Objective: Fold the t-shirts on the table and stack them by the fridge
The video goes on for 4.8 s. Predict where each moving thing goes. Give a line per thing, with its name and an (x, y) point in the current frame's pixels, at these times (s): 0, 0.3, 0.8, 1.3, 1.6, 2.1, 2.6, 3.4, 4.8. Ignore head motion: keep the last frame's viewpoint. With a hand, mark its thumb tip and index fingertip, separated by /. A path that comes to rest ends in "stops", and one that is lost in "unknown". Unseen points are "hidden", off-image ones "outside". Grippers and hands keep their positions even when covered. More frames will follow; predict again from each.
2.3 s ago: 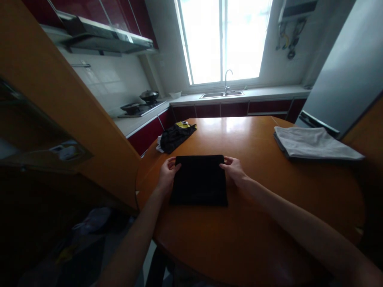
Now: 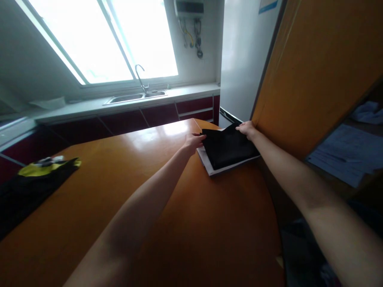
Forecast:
black t-shirt with yellow and white print: (33, 190) (33, 190) (33, 190) (33, 190) (33, 190) (33, 190) (24, 203) (31, 197) (25, 207)
left hand: (208, 136)/(201, 135) (208, 136)/(205, 128) (220, 142)/(214, 134) (206, 136)/(202, 128) (157, 159)/(154, 151) (72, 224)/(69, 213) outside/(2, 238) (16, 240)/(4, 222) (26, 240)/(32, 226)
right hand: (234, 130)/(237, 128) (235, 130)/(234, 126) (228, 133)/(230, 128) (234, 130)/(230, 125) (197, 146)/(192, 140) (139, 192)/(144, 182) (140, 199)/(144, 188) (139, 199)/(144, 189) (69, 229)/(76, 219)

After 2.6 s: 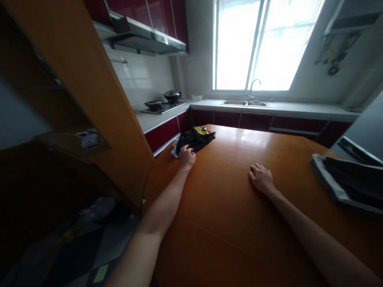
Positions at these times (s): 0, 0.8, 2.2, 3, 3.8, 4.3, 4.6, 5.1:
black t-shirt with yellow and white print: (194, 140) (201, 138) (201, 142) (238, 149) (250, 151) (254, 150) (255, 152) (235, 164)
crumpled white t-shirt: (175, 149) (175, 149) (191, 153) (189, 148) (184, 146) stops
left hand: (193, 153)/(194, 150) (201, 154)/(200, 144) (198, 156)/(199, 151) (189, 153)/(188, 150) (202, 150)/(203, 148) (216, 146)/(217, 142) (220, 153)/(220, 149) (227, 174)/(215, 178)
right hand: (250, 172)/(251, 167) (250, 172)/(251, 167) (214, 163)/(214, 160) (276, 165)/(277, 162) (237, 171)/(235, 167) (236, 171)/(234, 168) (238, 170)/(236, 162) (248, 163)/(248, 159)

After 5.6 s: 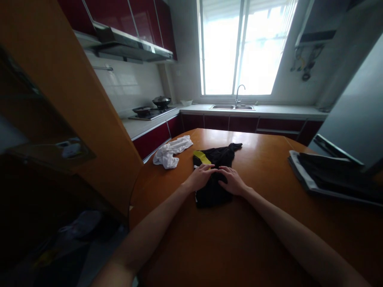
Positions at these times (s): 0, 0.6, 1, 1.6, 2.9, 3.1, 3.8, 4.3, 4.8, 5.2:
black t-shirt with yellow and white print: (214, 171) (216, 174) (219, 173) (225, 173) (226, 174) (225, 174) (222, 180) (223, 178) (227, 172) (227, 171)
left hand: (210, 174)/(218, 170) (199, 168)/(200, 168) (213, 175)/(216, 170) (219, 181)/(214, 174) (193, 181)/(189, 184) (188, 162)/(189, 164) (201, 148)/(198, 148) (205, 142)/(200, 141) (203, 139)/(201, 137) (205, 139)/(205, 137)
right hand: (220, 180)/(217, 171) (237, 173)/(234, 172) (231, 174)/(227, 169) (236, 170)/(242, 165) (251, 165)/(250, 165) (262, 160)/(260, 157) unknown

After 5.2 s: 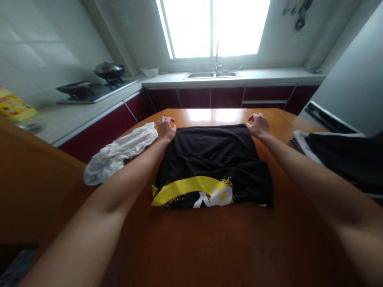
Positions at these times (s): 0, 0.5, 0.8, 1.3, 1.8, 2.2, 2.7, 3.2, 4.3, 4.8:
black t-shirt with yellow and white print: (212, 166) (211, 160) (212, 168) (220, 240) (224, 248) (222, 249) outside outside outside (219, 240)
left hand: (176, 126)/(176, 123) (174, 163)/(176, 162) (154, 181)/(162, 178) outside outside/(170, 272) (176, 286)/(176, 277) outside/(50, 274) outside (172, 161)/(166, 158) (180, 137)/(173, 138)
right hand: (245, 125)/(248, 123) (253, 163)/(250, 160) (274, 178)/(267, 177) outside (265, 266)/(265, 250) (261, 244)/(258, 236) outside/(382, 249) outside (271, 160)/(272, 159) (253, 135)/(258, 135)

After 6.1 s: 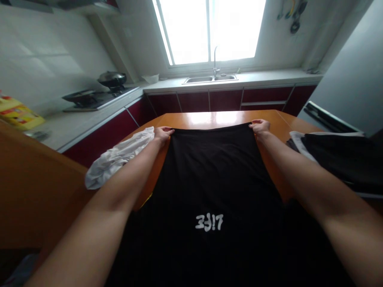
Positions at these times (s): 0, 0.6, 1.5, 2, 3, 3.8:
black t-shirt with yellow and white print: (211, 207) (212, 203) (211, 206) (211, 203) (213, 218) (213, 218)
left hand: (177, 130)/(173, 129) (189, 136)/(191, 129) (195, 146)/(193, 139) (189, 135)/(185, 131) (205, 184)/(205, 165) (197, 218)/(196, 192)
right hand: (248, 125)/(251, 121) (211, 154)/(210, 143) (225, 143)/(229, 135) (231, 134)/(238, 127) (222, 204)/(218, 179) (270, 203)/(274, 180)

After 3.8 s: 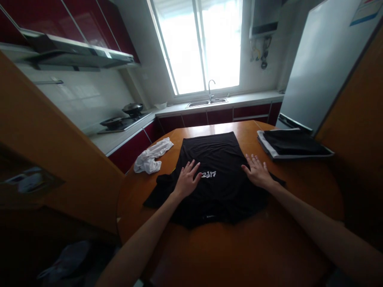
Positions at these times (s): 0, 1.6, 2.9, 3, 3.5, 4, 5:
left hand: (202, 175)/(201, 165) (166, 184)/(161, 181) (156, 183)/(157, 176) (160, 173)/(160, 166) (201, 181)/(205, 177) (206, 185)/(208, 175) (211, 193)/(216, 180)
right hand: (243, 167)/(246, 157) (228, 191)/(222, 180) (236, 177)/(230, 170) (247, 168)/(240, 160) (262, 169)/(263, 169) (268, 168)/(266, 165) (224, 204)/(219, 201)

